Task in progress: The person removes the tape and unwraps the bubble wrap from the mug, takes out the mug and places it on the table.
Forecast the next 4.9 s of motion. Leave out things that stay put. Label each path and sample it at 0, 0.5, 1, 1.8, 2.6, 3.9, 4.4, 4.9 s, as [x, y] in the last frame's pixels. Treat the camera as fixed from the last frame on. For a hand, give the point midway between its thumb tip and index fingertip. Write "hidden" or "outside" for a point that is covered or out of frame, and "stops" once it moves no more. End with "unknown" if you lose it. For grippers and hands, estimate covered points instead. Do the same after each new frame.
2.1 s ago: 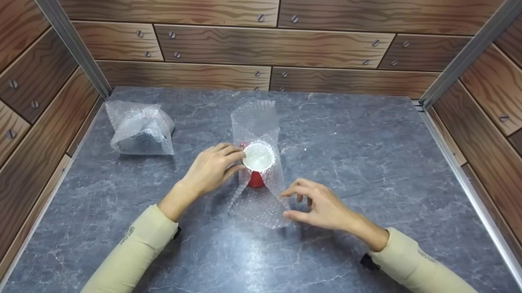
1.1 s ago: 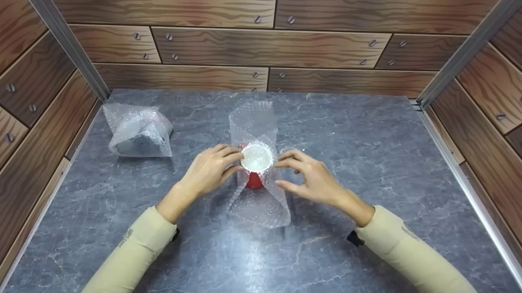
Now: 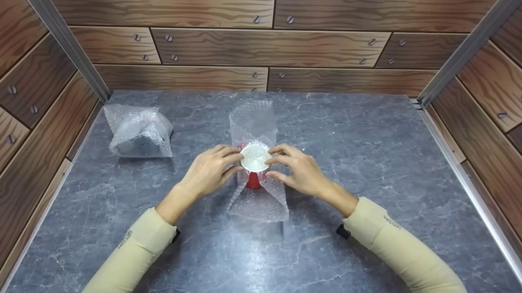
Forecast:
left hand: [253, 166] [253, 169] [260, 176] [261, 174] [252, 170] [232, 162] [223, 158] [214, 159]

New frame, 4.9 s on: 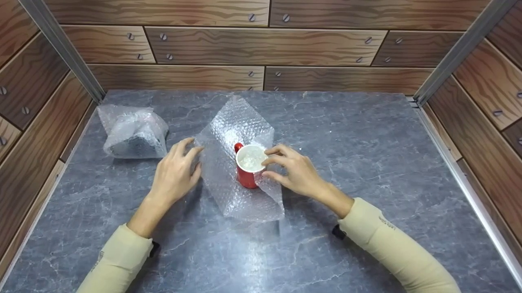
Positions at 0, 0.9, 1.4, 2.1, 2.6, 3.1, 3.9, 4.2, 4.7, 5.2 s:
left hand: [210, 159] [200, 169] [202, 172] [205, 168] [221, 166] [241, 169] [251, 169] stops

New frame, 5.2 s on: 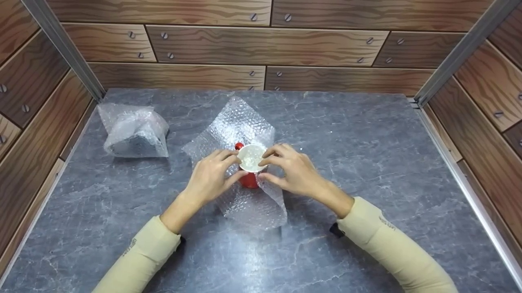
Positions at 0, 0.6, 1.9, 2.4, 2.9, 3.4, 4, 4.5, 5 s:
right hand: [267, 175] [262, 180] [263, 181] [266, 180] [269, 179] [276, 179] [286, 181] [293, 181] [299, 181]

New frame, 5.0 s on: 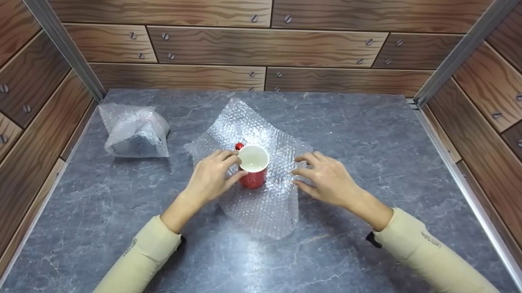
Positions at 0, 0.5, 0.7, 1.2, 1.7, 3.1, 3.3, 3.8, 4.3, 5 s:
right hand: [299, 182] [306, 185] [308, 185] [312, 186] [316, 187] [320, 193] [320, 193] [320, 192] [313, 192] [310, 194]

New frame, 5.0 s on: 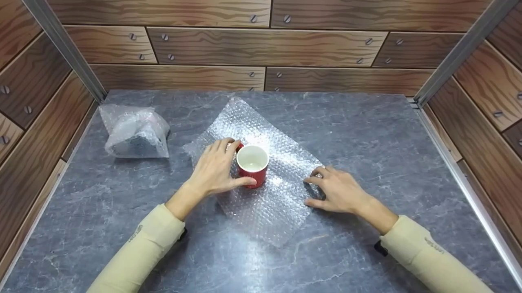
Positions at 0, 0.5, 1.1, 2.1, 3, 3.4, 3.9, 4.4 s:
red mug with white interior: [253, 166] [253, 166] [253, 166] [254, 167] [249, 170] [243, 171] [233, 171] [223, 170]
clear bubble wrap sheet: [257, 172] [257, 172] [257, 172] [257, 172] [263, 171] [268, 170] [275, 169] [280, 167]
left hand: [256, 165] [258, 164] [262, 166] [263, 170] [258, 174] [253, 176] [244, 175] [235, 175]
right hand: [310, 194] [310, 195] [310, 195] [309, 196] [313, 196] [317, 196] [323, 197] [327, 197]

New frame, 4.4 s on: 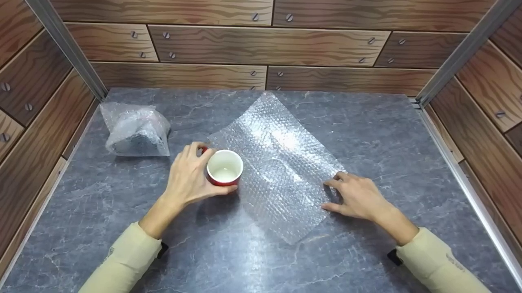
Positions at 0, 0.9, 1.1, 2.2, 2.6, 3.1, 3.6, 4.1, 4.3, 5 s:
red mug with white interior: [224, 169] [205, 171] [200, 172] [163, 180] [148, 182] stops
clear bubble wrap sheet: [281, 167] [292, 164] [292, 164] [293, 163] [293, 163] [293, 163] [294, 163] [299, 162] [304, 162] [316, 159]
left hand: [236, 174] [217, 176] [212, 177] [174, 182] [160, 185] stops
right hand: [328, 197] [337, 197] [337, 197] [338, 198] [338, 197] [338, 198] [338, 198] [342, 197] [345, 197] [355, 197]

